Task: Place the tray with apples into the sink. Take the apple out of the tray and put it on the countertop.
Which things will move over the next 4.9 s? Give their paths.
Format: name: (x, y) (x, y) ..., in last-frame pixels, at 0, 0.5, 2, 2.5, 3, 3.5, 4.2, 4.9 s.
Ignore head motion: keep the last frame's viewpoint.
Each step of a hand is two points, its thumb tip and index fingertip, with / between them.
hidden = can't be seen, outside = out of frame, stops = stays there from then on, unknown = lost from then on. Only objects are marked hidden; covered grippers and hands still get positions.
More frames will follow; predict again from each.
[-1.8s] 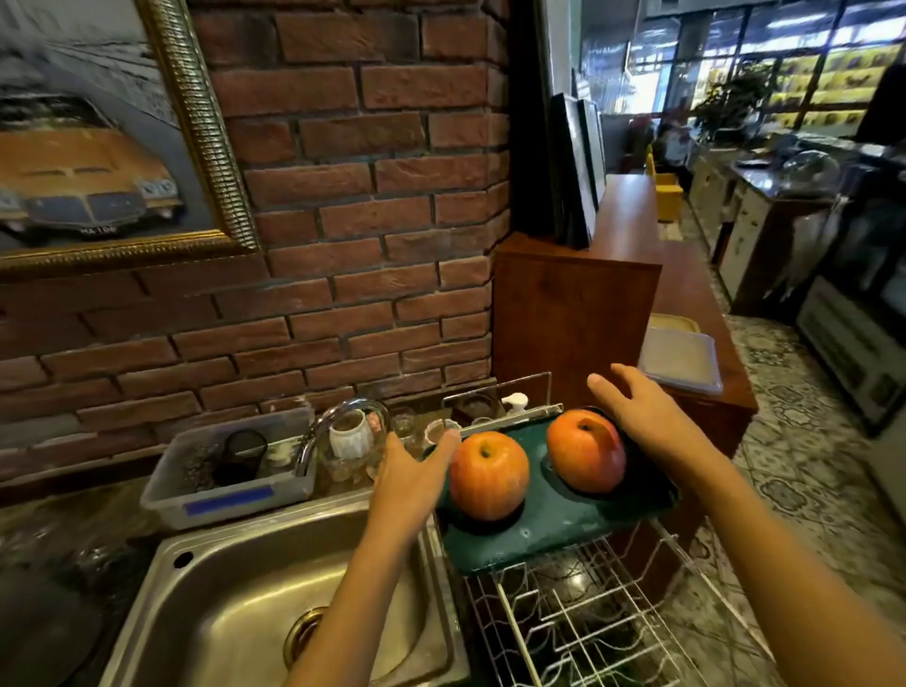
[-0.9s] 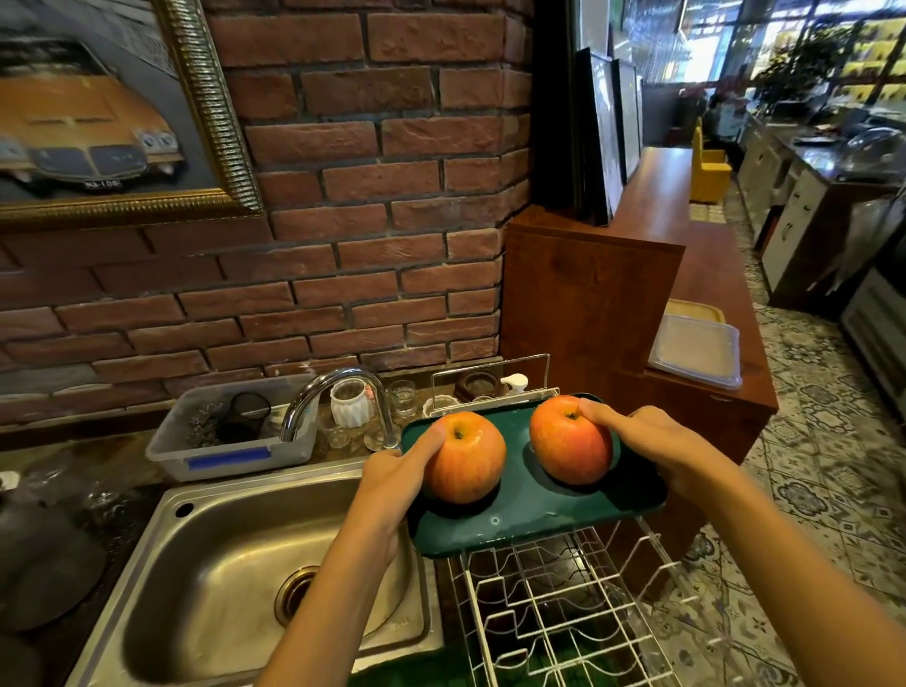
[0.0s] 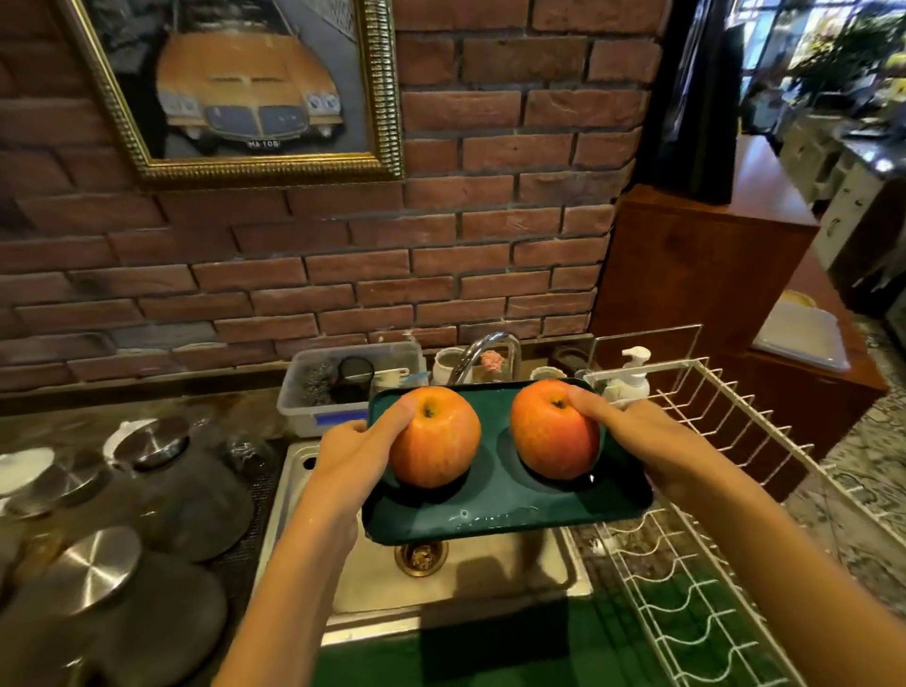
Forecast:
dark green rectangular tray: (504, 465) (440, 528) (432, 546) stops
yellow-orange apple: (433, 438) (374, 519) (395, 541) (394, 543) (398, 537) (396, 539) (277, 652) (270, 672)
red apple: (555, 429) (478, 502) (458, 536) stops
left hand: (414, 401)/(408, 423) (359, 494)/(348, 501) (385, 538)/(379, 526) (383, 533)/(373, 529) (417, 546)/(381, 519) (415, 555)/(381, 520) (307, 680)/(255, 634) (391, 559)/(349, 514)
right hand: (565, 396)/(579, 428) (484, 474)/(513, 501) (462, 523)/(477, 524) (465, 518)/(480, 518) (530, 589)/(547, 556) stops

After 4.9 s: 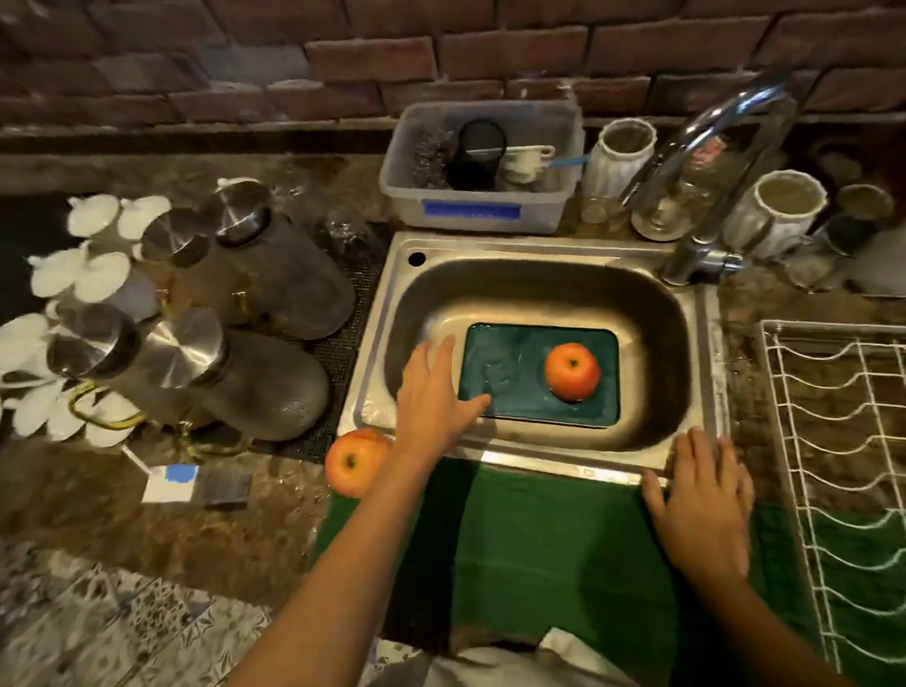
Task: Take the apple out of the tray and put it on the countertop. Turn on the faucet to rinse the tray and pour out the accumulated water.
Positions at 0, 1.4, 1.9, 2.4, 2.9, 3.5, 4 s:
red apple: (572, 371) (497, 406) (353, 533) (354, 526) (324, 547) stops
left hand: (489, 398)/(447, 336) (525, 439)/(483, 373) (380, 563)/(309, 520) (384, 553)/(310, 515) (402, 431)/(347, 380) (518, 423)/(503, 380) (512, 417)/(499, 377)
right hand: (649, 473)/(684, 443) (647, 471)/(680, 441) (660, 487)/(685, 478) (652, 475)/(687, 454) (647, 470)/(680, 441) (649, 475)/(680, 447) (750, 254)/(754, 260)

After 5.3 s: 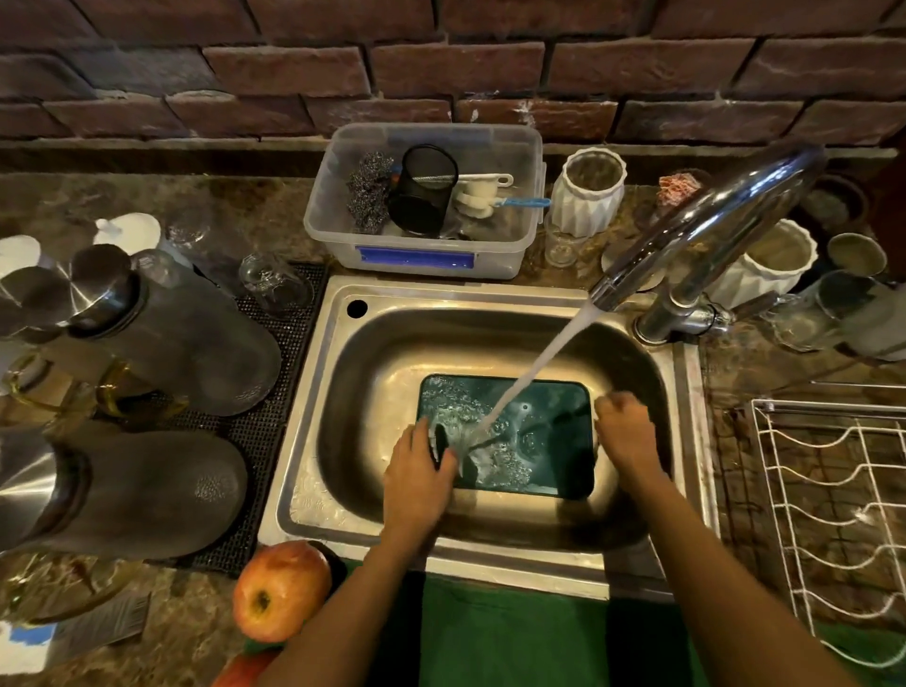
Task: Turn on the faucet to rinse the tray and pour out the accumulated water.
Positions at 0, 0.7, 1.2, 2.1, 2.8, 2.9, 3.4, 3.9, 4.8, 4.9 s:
dark green rectangular tray: (505, 435) (494, 448) (476, 436) (510, 423) (502, 408) (506, 407) (506, 426) (500, 405) stops
left hand: (453, 451)/(432, 425) (418, 432)/(414, 440) (386, 415)/(395, 416) (424, 413)/(433, 422) (410, 396)/(416, 388) (411, 404)/(425, 404) (422, 418)/(424, 424) (415, 390)/(403, 373) (415, 391)/(413, 378) (416, 382)/(410, 364)
right hand: (602, 399)/(597, 404) (576, 436)/(561, 441) (564, 444)/(544, 447) (594, 385)/(581, 396) (606, 397)/(586, 394) (605, 391)/(584, 384) (590, 391)/(579, 404) (607, 400)/(579, 403) (602, 389)/(584, 396) (597, 399)/(578, 404)

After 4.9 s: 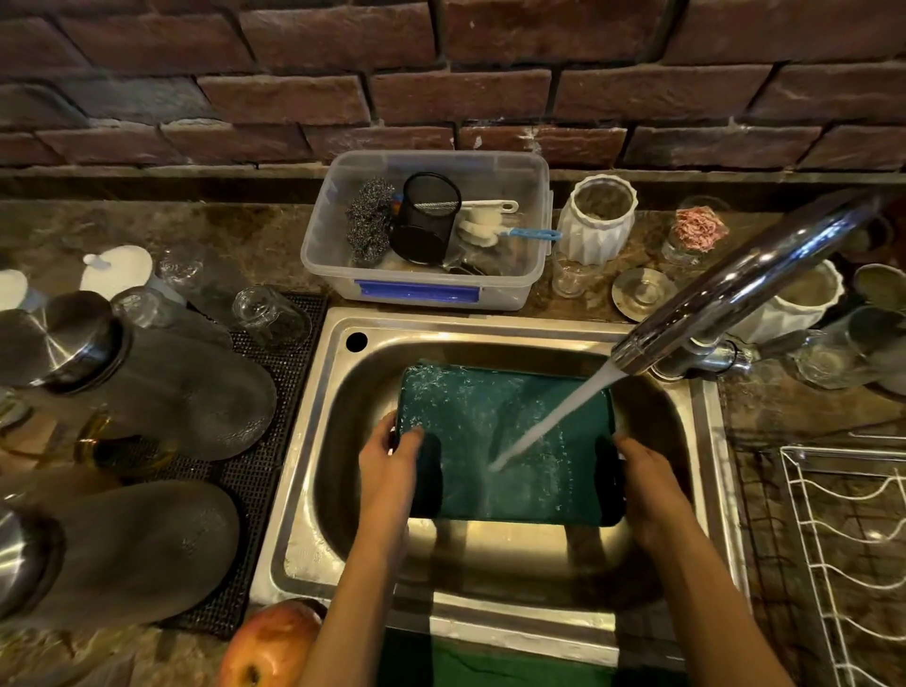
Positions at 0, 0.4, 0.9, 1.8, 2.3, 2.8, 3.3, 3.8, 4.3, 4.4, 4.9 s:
dark green rectangular tray: (508, 445) (508, 455) (509, 470) (503, 469) stops
left hand: (419, 426)/(413, 406) (425, 435)/(409, 405) (431, 458)/(427, 447) (432, 455)/(427, 456) (424, 456)/(410, 446) (461, 557)/(443, 513) (476, 601)/(460, 533) stops
right hand: (610, 439)/(591, 444) (605, 457)/(581, 461) (598, 459)/(581, 470) (582, 460)/(570, 466) (585, 470)/(578, 472) (594, 497)/(583, 508) (618, 478)/(615, 464) (785, 328)/(742, 327) (806, 335)/(750, 333) (804, 336)/(750, 332) (791, 322)/(759, 328)

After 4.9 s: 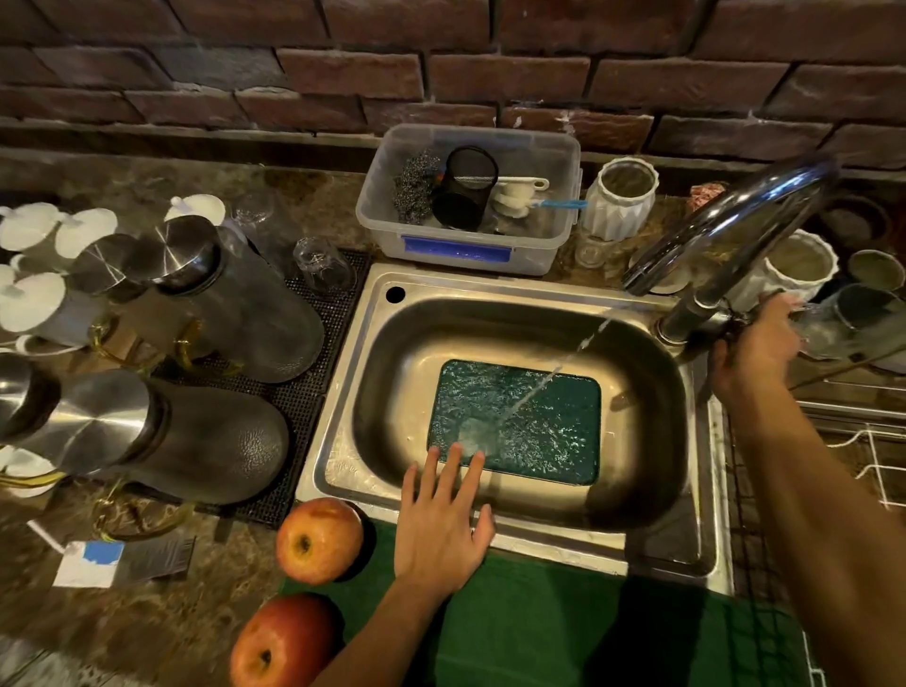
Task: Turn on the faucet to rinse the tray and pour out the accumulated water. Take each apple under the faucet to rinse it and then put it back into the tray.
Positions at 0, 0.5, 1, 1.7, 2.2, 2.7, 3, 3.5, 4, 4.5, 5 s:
dark green rectangular tray: (515, 421) (515, 421) (515, 421) (526, 393) (531, 374) (543, 357) (548, 365) (537, 513) (518, 595) (513, 600) (528, 599)
left hand: (486, 514)/(476, 457) (458, 430)/(442, 403) (434, 408)/(444, 409) (432, 388)/(442, 378) (412, 381)/(410, 364) (399, 385)/(408, 362) (394, 399)/(401, 368) (409, 540)/(420, 527) (382, 619)/(400, 599) (372, 619)/(383, 608) (375, 625)/(393, 651)
right hand: (784, 287)/(757, 295) (629, 402)/(621, 399) (600, 436)/(586, 430) (618, 399)/(612, 379) (649, 392)/(643, 365) (682, 388)/(686, 356) (698, 407)/(703, 375) (675, 569)/(662, 553) (658, 667)/(637, 674) (674, 646)/(661, 668) (656, 569)/(678, 526)

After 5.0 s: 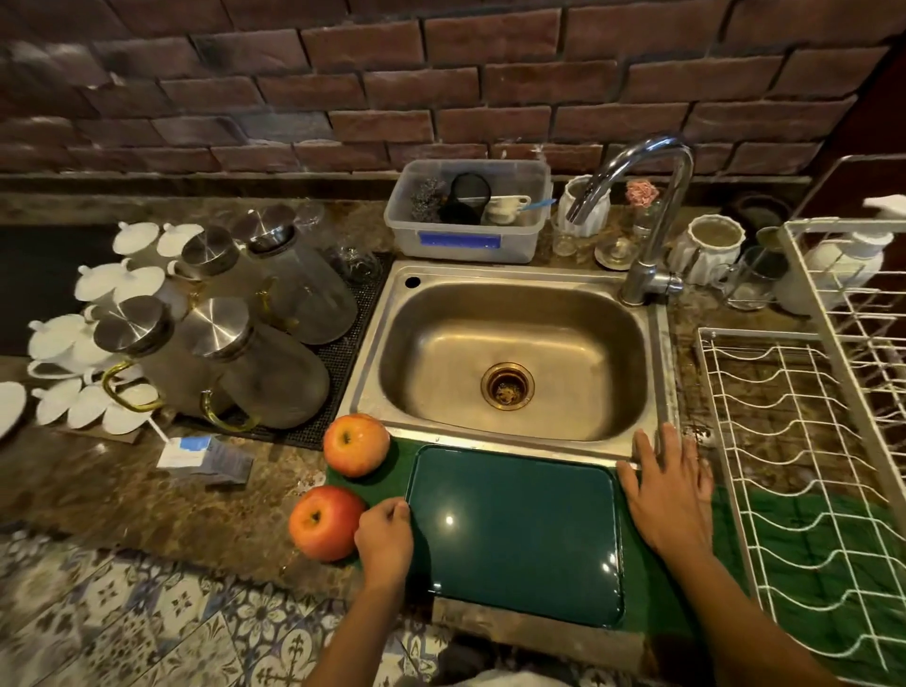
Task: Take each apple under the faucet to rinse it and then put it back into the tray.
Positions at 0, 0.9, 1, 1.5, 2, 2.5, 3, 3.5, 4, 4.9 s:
red apple: (327, 523) (333, 513) (334, 513) (307, 441) (485, 324) (520, 311) (521, 316) (528, 313) (541, 324) (553, 337)
chrome faucet lever handle: (677, 280) (677, 280) (677, 280) (677, 280) (677, 280) (677, 280) (675, 276) (686, 269) (685, 252) (685, 252)
left hand: (400, 505)/(415, 513) (374, 523)/(293, 493) (373, 522)/(293, 494) (348, 446)/(258, 422) (518, 340)/(462, 289) (548, 327)/(503, 278) (551, 328)/(503, 283) (562, 320)/(516, 287) (563, 311)/(549, 284) (547, 299)/(552, 303)
right hand: (623, 463)/(641, 436) (622, 457)/(638, 439) (622, 457)/(637, 438) (623, 457)/(639, 438) (621, 461)/(637, 435) (632, 404)/(645, 396) (699, 246)/(686, 274) (692, 267)/(689, 289) (547, 295)/(531, 305) (548, 293)/(527, 303)

